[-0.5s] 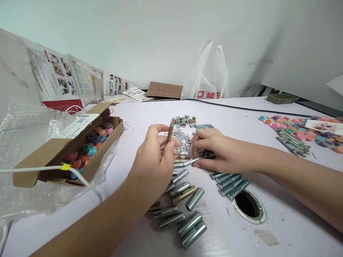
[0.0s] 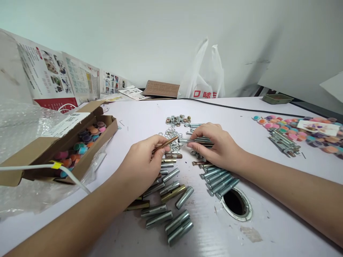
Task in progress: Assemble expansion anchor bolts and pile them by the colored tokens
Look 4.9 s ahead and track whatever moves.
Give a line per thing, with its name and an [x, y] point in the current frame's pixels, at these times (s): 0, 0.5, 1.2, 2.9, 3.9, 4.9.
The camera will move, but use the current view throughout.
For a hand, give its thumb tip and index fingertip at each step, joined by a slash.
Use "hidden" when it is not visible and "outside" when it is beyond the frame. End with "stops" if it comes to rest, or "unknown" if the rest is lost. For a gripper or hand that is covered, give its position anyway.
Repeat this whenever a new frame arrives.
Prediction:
copper-colored anchor bolt: [165, 144] [167, 145] [151, 120] [164, 135] [166, 140] [157, 135]
silver expansion sleeve: [186, 141] [187, 139] [177, 158] [183, 167] stops
brass-colored expansion sleeve: hidden hidden hidden [190, 132] [163, 144] [154, 137]
left hand: [167, 146]/[171, 146] [164, 149]/[171, 149] [153, 129]/[157, 126] [169, 141]/[162, 139] [166, 147]/[170, 151] [154, 140]/[159, 146]
right hand: [190, 145]/[192, 141] [192, 142]/[195, 140] [183, 164]/[184, 158] [200, 134]/[191, 132] [181, 124]/[187, 124] [175, 128]/[180, 133]

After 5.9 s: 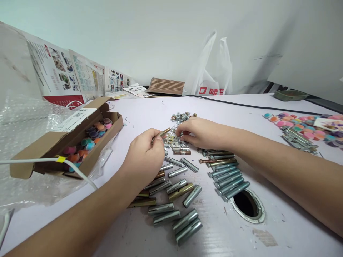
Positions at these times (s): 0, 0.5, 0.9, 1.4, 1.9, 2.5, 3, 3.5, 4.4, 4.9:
small metal washer: hidden [172, 127] [171, 128] [170, 125] [172, 124] [172, 132] [169, 133] [164, 135] [167, 133] [167, 138]
small hex nut: hidden hidden hidden hidden hidden hidden hidden [190, 119] [174, 130] [171, 135]
left hand: [161, 138]/[164, 146] [162, 140]/[164, 148] [162, 140]/[164, 148] [163, 138]/[165, 145] [164, 137]/[165, 145] [169, 142]/[174, 145] [165, 134]/[166, 140] [165, 125]/[164, 148] [164, 134]/[167, 144] [165, 138]/[170, 149]
right hand: [184, 137]/[179, 140] [176, 128]/[173, 130] [174, 129]/[171, 129] [175, 129]/[173, 128] [174, 129]/[171, 119] [170, 127]/[174, 124] [175, 112]/[177, 123] [192, 124]/[191, 122] [178, 135]/[168, 128] [172, 137]/[175, 142]

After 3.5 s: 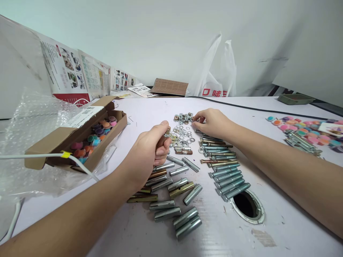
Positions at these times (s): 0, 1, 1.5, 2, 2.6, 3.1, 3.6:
small hex nut: [193, 119] [177, 129] [174, 134] [173, 136] hidden hidden hidden
left hand: [169, 124]/[167, 146] [167, 133]/[170, 142] [168, 137]/[172, 148] [165, 141]/[158, 151] [159, 138]/[151, 147] [156, 136]/[148, 145] [154, 133]/[146, 143]
right hand: [194, 125]/[193, 123] [181, 134]/[171, 127] [175, 136]/[177, 141] [177, 139]/[170, 138] [192, 116]/[185, 154] [190, 109]/[170, 130] [188, 117]/[200, 164]

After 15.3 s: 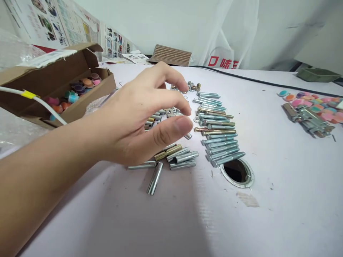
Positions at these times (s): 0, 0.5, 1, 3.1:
left hand: [187, 118]/[190, 118] [180, 115]/[185, 112] [163, 115]/[170, 112] [155, 68]/[151, 87]

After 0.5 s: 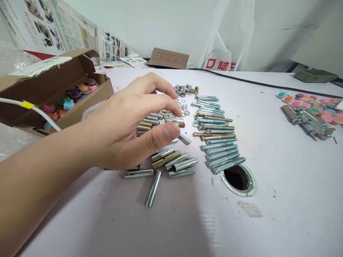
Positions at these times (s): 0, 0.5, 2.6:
left hand: [177, 124]/[182, 118] [161, 121]/[168, 118] [151, 76]/[147, 94]

